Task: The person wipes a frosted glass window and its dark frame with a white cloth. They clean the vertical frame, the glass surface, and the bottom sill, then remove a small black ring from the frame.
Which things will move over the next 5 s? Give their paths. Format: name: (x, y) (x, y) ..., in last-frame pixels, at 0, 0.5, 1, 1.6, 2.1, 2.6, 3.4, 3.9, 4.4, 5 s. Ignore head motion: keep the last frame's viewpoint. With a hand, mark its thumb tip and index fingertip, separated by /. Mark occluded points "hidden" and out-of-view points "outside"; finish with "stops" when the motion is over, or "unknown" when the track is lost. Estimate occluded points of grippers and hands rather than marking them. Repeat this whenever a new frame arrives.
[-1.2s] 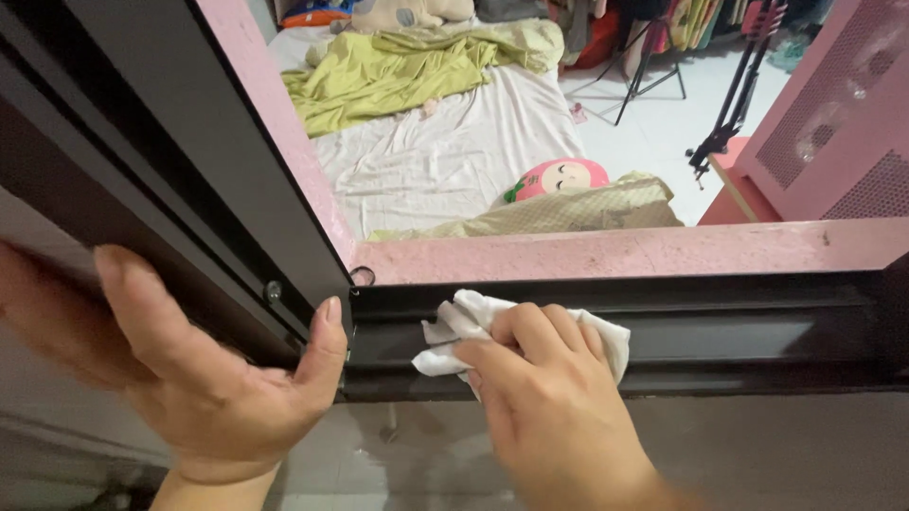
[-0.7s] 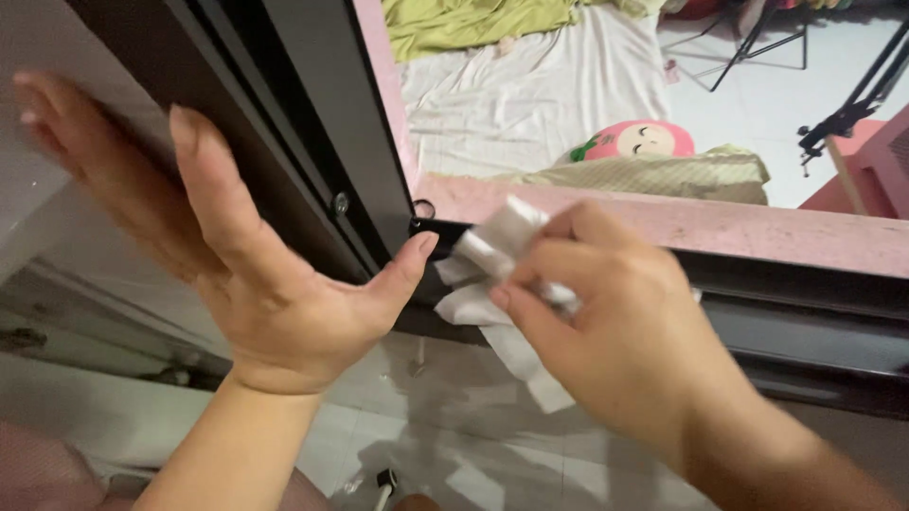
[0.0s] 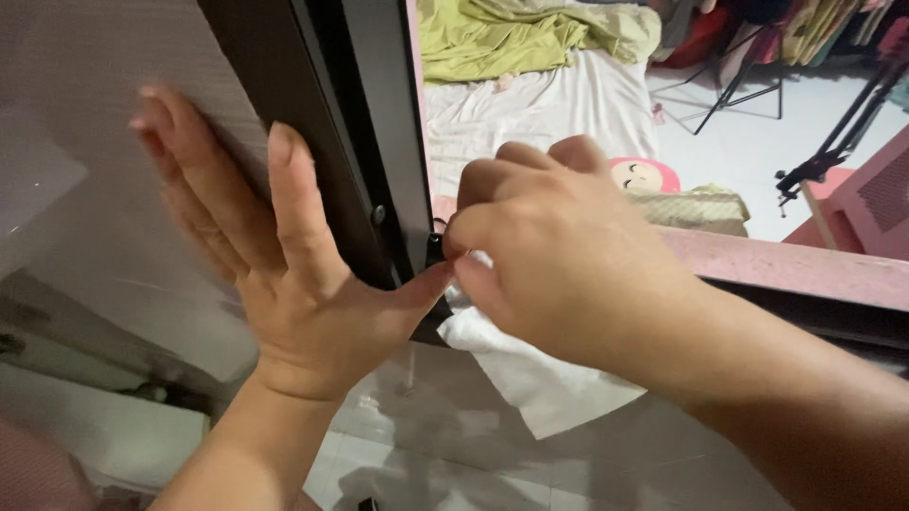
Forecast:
left hand: (468, 258)/(275, 133) (451, 253)/(260, 135) (445, 259)/(265, 134) (451, 265)/(266, 140) (430, 264)/(264, 147) (439, 272)/(266, 155) (437, 259)/(274, 150) (443, 254)/(272, 151) (439, 261)/(272, 152) (451, 268)/(272, 156)
right hand: (461, 265)/(482, 273) (437, 266)/(467, 268) (460, 268)/(464, 244) (462, 248)/(453, 259) (474, 264)/(457, 282) (445, 263)/(475, 262) (462, 259)/(462, 290) (469, 254)/(449, 277) (457, 272)/(459, 277) (540, 227)/(512, 219)

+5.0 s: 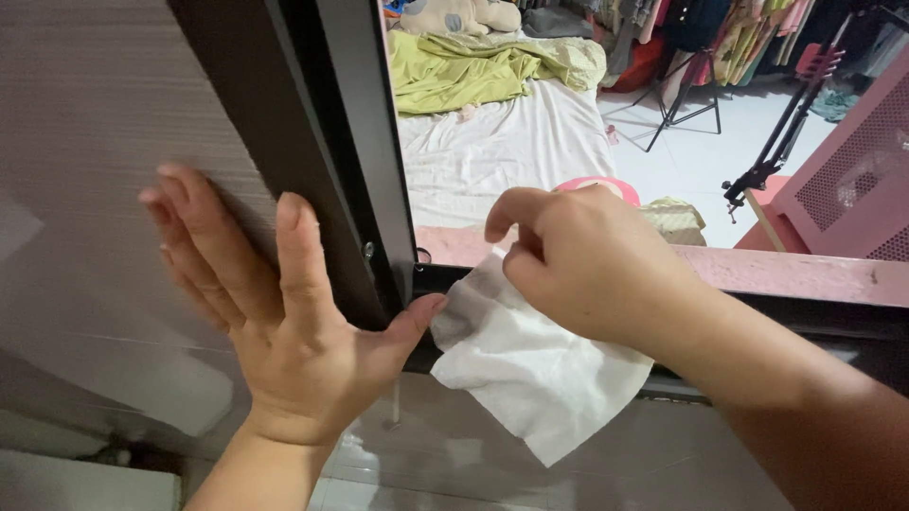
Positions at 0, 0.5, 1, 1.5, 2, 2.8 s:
left hand: (449, 296)/(285, 206) (452, 293)/(287, 203) (443, 286)/(282, 207) (450, 296)/(289, 206) (447, 304)/(367, 227) (450, 199)/(416, 178)
right hand: (526, 252)/(499, 245) (448, 293)/(466, 303) (448, 311)/(442, 297) (464, 290)/(451, 310) (485, 343)/(457, 372) (773, 262)/(734, 289)

